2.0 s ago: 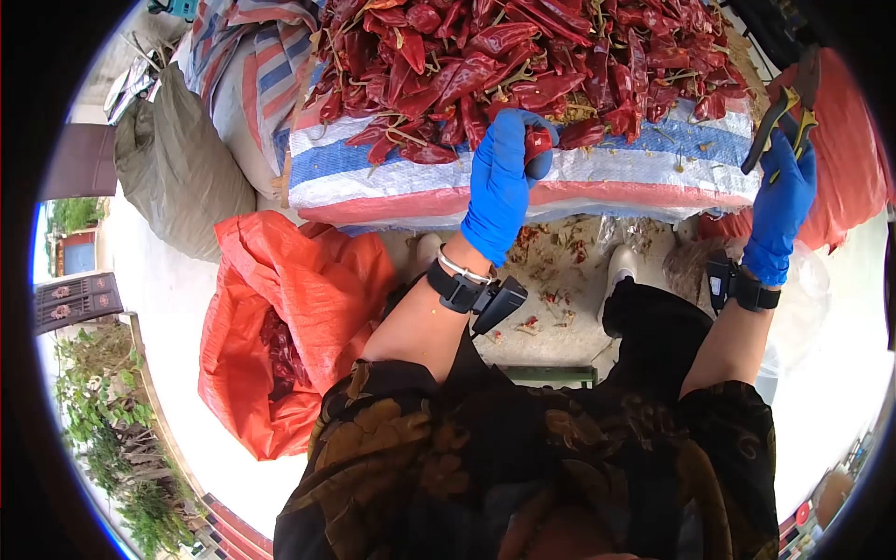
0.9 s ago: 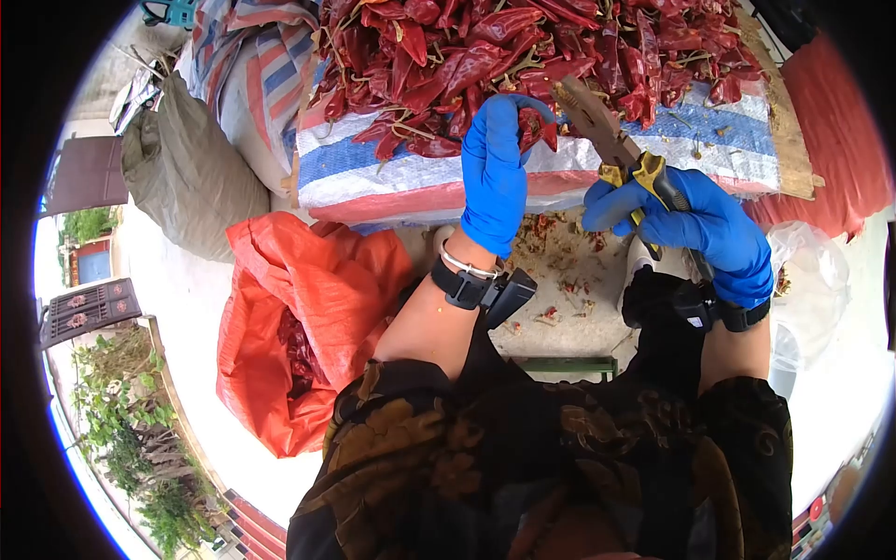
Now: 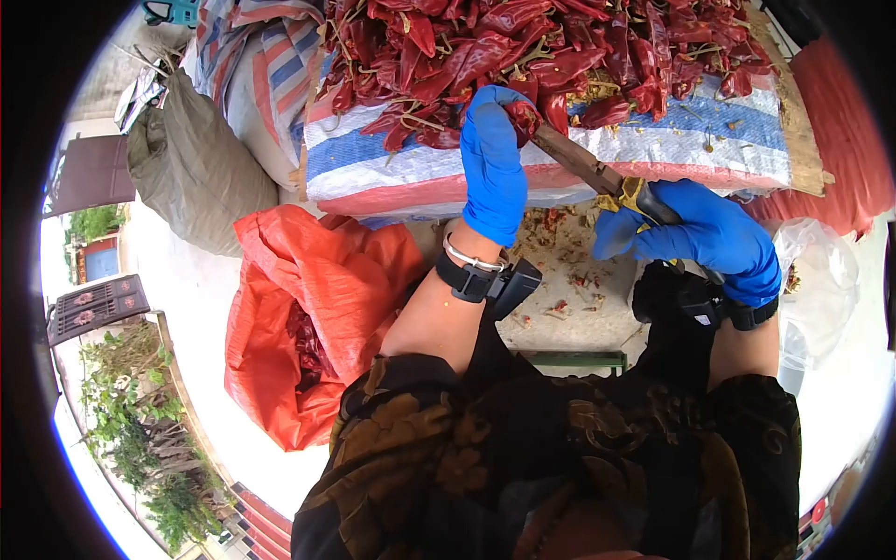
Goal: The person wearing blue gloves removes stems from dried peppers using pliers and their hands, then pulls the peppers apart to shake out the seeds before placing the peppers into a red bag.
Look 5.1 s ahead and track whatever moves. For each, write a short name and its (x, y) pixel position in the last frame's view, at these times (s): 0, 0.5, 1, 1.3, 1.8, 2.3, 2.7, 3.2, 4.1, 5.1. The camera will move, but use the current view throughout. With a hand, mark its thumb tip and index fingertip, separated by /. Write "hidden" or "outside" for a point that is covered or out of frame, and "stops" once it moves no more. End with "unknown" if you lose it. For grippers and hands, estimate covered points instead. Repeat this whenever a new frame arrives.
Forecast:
yellow-and-black pliers: (624, 190) (639, 187) (632, 189) (632, 189) (651, 170) (635, 188) (633, 194) (633, 210) (624, 189) (620, 199)
dried red pepper: (522, 120) (532, 112) (535, 124) (534, 124) (541, 120) (540, 125) (540, 129) (551, 151) (547, 130) (534, 131)
left hand: (497, 101)/(519, 106) (505, 104)/(516, 96) (513, 109)/(527, 103) (512, 109)/(526, 104) (515, 107)/(532, 104) (514, 102)/(534, 106) (514, 104)/(534, 107) (542, 119)/(536, 128) (535, 101)/(550, 118) (504, 103)/(523, 107)
right hand: (643, 248)/(617, 238) (661, 241)/(628, 234) (653, 237)/(619, 227) (652, 237)/(619, 227) (664, 228)/(638, 218) (654, 241)/(633, 234) (651, 245)/(632, 239) (658, 254)/(637, 255) (627, 224)/(625, 236) (636, 239)/(613, 243)

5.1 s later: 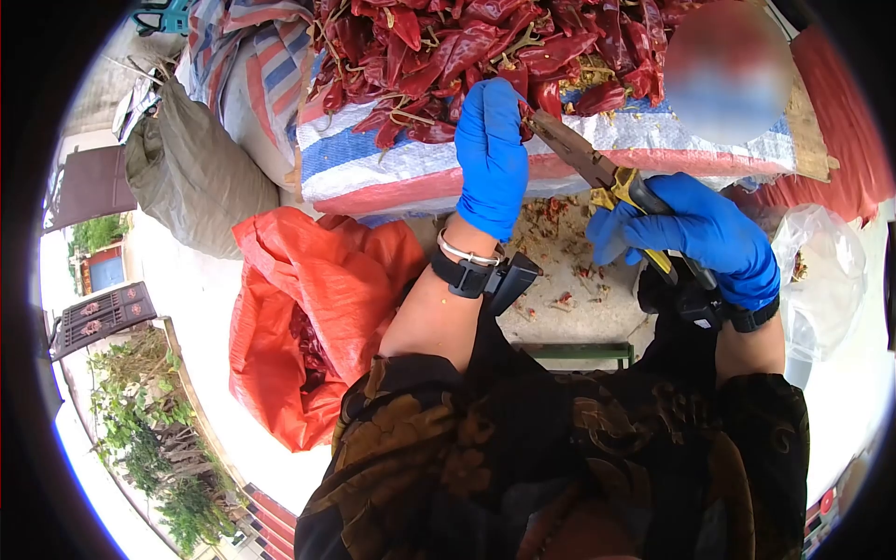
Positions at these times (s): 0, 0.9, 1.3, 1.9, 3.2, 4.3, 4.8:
yellow-and-black pliers: (616, 188) (619, 178) (624, 166) (620, 186) (636, 183) hidden (792, 130)
dried red pepper: (525, 120) (531, 113) (508, 109) (543, 130) (527, 121) hidden hidden
left hand: (491, 93)/(512, 96) (515, 87)/(518, 80) (473, 81)/(504, 94) (524, 104)/(525, 101) (503, 97)/(512, 99) (232, 307)/(266, 289) (403, 252)/(313, 200)
right hand: (635, 229)/(611, 235) (617, 214)/(628, 209) (621, 206)/(625, 208) (622, 226)/(632, 217) (629, 203)/(616, 221) (783, 95)/(800, 75) (622, 116)/(597, 76)

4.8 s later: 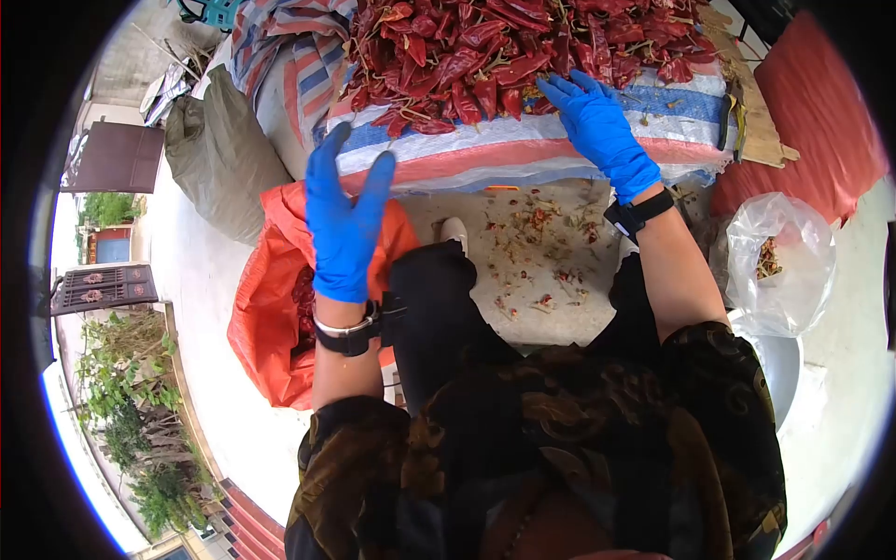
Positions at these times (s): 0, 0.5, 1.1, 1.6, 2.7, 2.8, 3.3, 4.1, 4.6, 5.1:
yellow-and-black pliers: (731, 119) (731, 119) (731, 119) (731, 119) (732, 114) (733, 116) (729, 228) (511, 482) (530, 431) (544, 403)
dried red pepper: (545, 105) (542, 97) (520, 116) (551, 128) (508, 130) (501, 136) (424, 239) (420, 367) (453, 340) (468, 337)
left hand: (392, 162)/(346, 130) (545, 106)/(532, 71) (500, 113)/(510, 108) (572, 139)/(562, 105) (488, 107)/(504, 127) (478, 115)/(497, 128) (372, 207)/(432, 230) (366, 351)/(414, 347) (422, 321)/(441, 317) (446, 336)/(446, 324)
right hand: (567, 111)/(544, 82) (552, 111)/(544, 66) (533, 111)/(531, 92) (581, 99)/(557, 98) (736, 122)/(747, 127) (735, 125)/(747, 127) (750, 239)/(733, 227) (538, 498)/(513, 465) (543, 459)/(539, 424) (549, 427)/(568, 414)

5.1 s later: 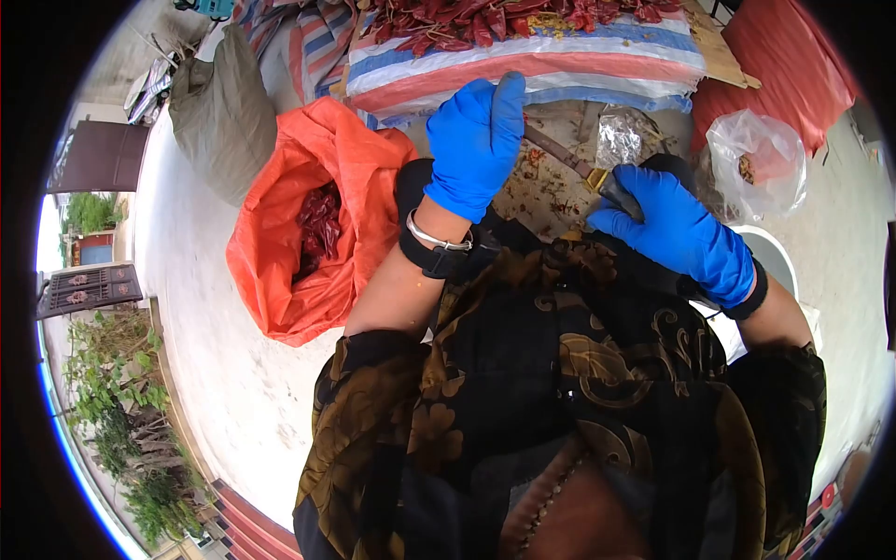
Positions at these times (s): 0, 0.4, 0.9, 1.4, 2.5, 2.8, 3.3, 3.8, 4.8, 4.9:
yellow-and-black pliers: (598, 179) (607, 176) (619, 197) (643, 197) (693, 106) (707, 59) (701, 37) (694, 28) stops
dried red pepper: (519, 133) (527, 137) (536, 143) (458, 110) hidden hidden hidden hidden hidden hidden
dried red pepper: (648, 13) (648, 13) (648, 13) (648, 13) (648, 13) (648, 13) (648, 13) (641, 19) (537, 22) (540, 31)
left hand: (516, 90)/(507, 104) (528, 95)/(508, 114) (534, 104)/(513, 128) (425, 69)/(457, 101) (323, 135)/(296, 128) (528, 72)/(509, 49) (598, 74)/(596, 70) (555, 49)/(563, 53) (529, 19)/(522, 15) (546, 21)/(523, 2)
right hand: (604, 221)/(618, 205) (612, 219)/(628, 184) (620, 222)/(615, 226) (650, 219)/(629, 214) (692, 118)/(683, 126) (721, 62)/(711, 69) (712, 35)/(714, 34) (650, 21)/(647, 5) (554, 16)/(562, 34) (561, 25)/(571, 39)

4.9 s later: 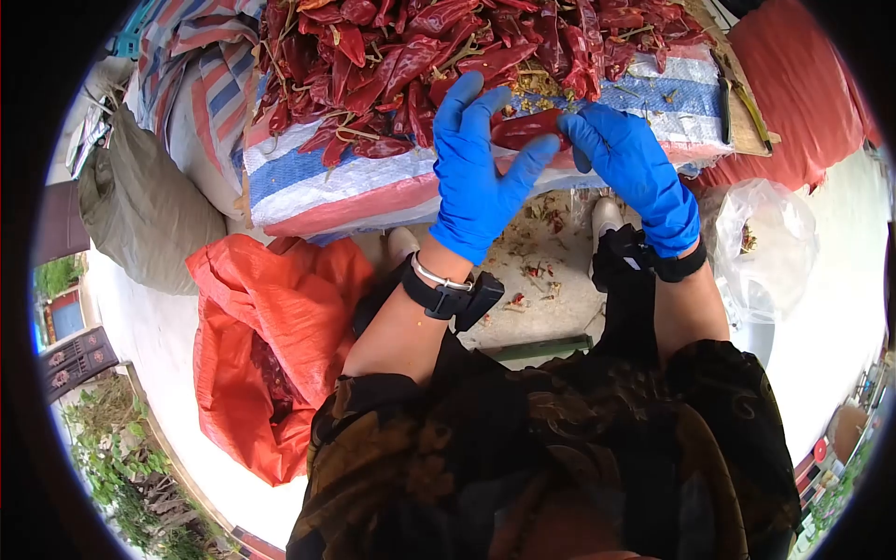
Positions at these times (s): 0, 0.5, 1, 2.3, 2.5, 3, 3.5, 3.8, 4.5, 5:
dried red pepper: (526, 130) (534, 146) (480, 141) (467, 118) (462, 121) (508, 134) (523, 143) (487, 134) (495, 137) (528, 154)
slender dried red pepper: hidden hidden hidden (521, 134) (516, 134) (552, 146) (564, 164) (552, 160) (548, 165) (530, 171)
left hand: (543, 129)/(502, 88) (551, 160)/(546, 146) (529, 143)/(504, 121) (503, 113)/(521, 100) (505, 118)/(502, 109) (552, 150)/(547, 135) (563, 166)/(552, 140) (538, 155)/(528, 128) (542, 149)/(540, 148) (569, 178)/(559, 148)
right hand: (566, 126)/(575, 139) (594, 116)/(598, 186) (682, 86)/(697, 85) (560, 140)/(546, 121) (552, 156)/(543, 125) (585, 109)/(573, 111) (571, 135)/(560, 149) (578, 135)/(585, 166) (560, 128)/(582, 174) (565, 128)/(565, 161)

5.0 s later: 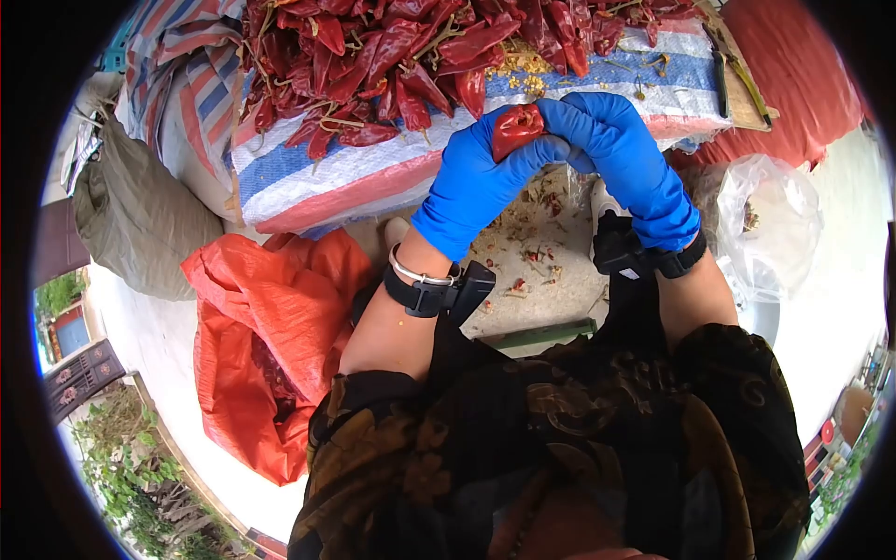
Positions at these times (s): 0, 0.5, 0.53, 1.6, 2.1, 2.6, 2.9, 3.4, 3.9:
yellow-and-black pliers: (728, 63) (728, 63) (728, 63) (728, 70) (731, 71) (731, 138) (626, 191) (603, 161) (626, 177)
dried red pepper: (515, 130) (458, 118) (460, 117) (466, 93) (452, 95) (453, 98) (441, 98) (449, 107) (466, 117)
slender dried red pepper: (518, 147) (500, 155) (502, 153) (503, 142) (493, 127) (487, 149) (468, 160) (461, 173) (463, 176)
left hand: (560, 152)/(548, 123) (503, 110)/(509, 144) (501, 107)/(507, 145) (500, 83)/(502, 124) (494, 92)/(509, 100) (490, 106)/(507, 116) (475, 110)/(468, 141) (476, 129)/(485, 155) (490, 139)/(480, 167)
right hand: (551, 100)/(554, 135) (560, 93)/(580, 145) (563, 91)/(579, 144) (713, 75)/(739, 68) (743, 80)/(749, 82) (751, 188)/(709, 161) (630, 245)/(608, 216) (626, 195)/(609, 135) (634, 204)/(637, 155)

